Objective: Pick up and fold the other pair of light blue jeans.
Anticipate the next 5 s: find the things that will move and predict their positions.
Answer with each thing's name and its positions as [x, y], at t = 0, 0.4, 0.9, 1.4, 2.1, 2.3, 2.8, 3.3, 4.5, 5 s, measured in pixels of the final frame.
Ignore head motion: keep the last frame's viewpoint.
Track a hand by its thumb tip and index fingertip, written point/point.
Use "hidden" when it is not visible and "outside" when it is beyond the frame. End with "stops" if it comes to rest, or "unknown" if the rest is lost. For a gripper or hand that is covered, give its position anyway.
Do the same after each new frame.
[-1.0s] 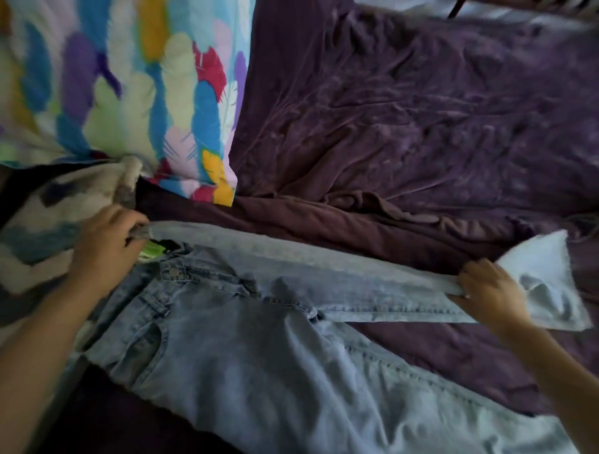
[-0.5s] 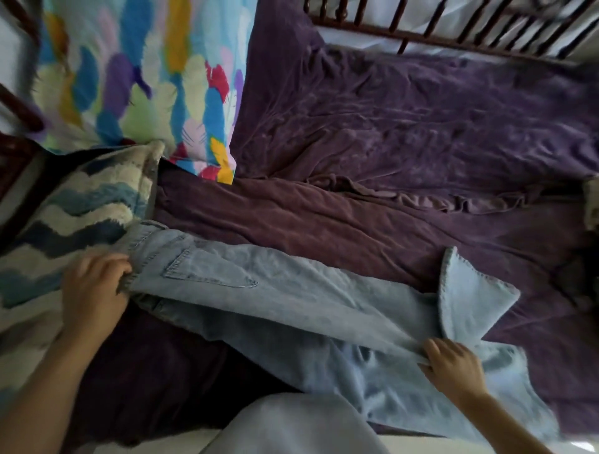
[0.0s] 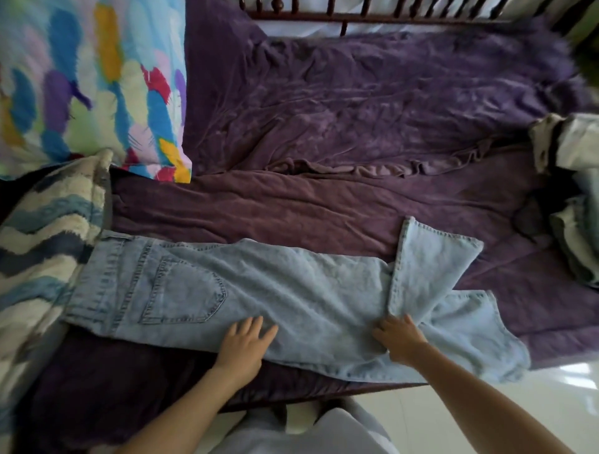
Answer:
light blue jeans: [295, 309] [310, 308] [326, 311] [340, 312] [357, 293] [394, 261] [359, 270] [359, 271] [266, 285] [263, 287]
left hand: [236, 403]/[259, 354] [266, 339]/[274, 326] [315, 417]/[334, 382] [352, 370]/[351, 366] [392, 298]/[376, 281] [435, 282]/[414, 258] [326, 335]/[320, 304] [339, 340]/[323, 313] [182, 319]/[170, 290] [233, 332]/[226, 303]
right hand: [396, 369]/[380, 343] [421, 351]/[416, 342] [434, 321]/[428, 308] [508, 373]/[491, 381] [574, 245]/[598, 247] outside [487, 279]/[489, 289] [508, 267]/[517, 270] [245, 350]/[233, 318] [339, 294]/[351, 281]

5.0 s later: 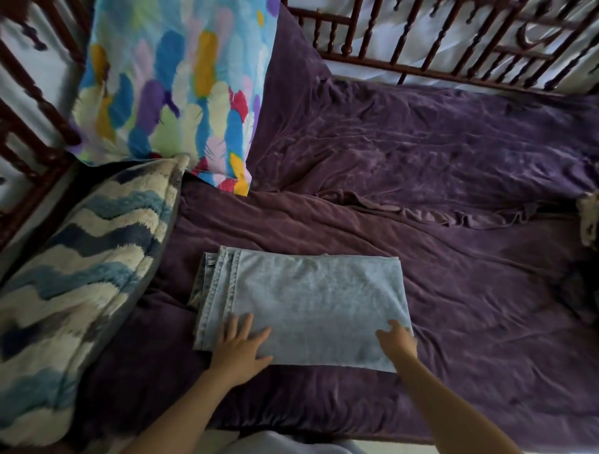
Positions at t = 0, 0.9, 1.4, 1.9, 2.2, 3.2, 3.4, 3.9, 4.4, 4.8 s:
light blue jeans: [304, 309] [312, 310] [272, 287] [250, 287] [252, 292] [252, 272] [256, 262] [382, 251] outside outside
left hand: [273, 349]/[267, 318] [266, 346]/[268, 321] [217, 264]/[254, 282] [199, 289]/[190, 264] [250, 397]/[247, 337] [237, 325]/[238, 294] [228, 289]/[237, 284] [347, 219]/[358, 205] outside outside
right hand: [377, 331]/[388, 320] [412, 335]/[415, 344] [235, 346]/[233, 332] [290, 370]/[277, 331] [294, 370]/[279, 331] [296, 324]/[285, 307] [295, 304]/[292, 282] [438, 262]/[437, 227] outside outside

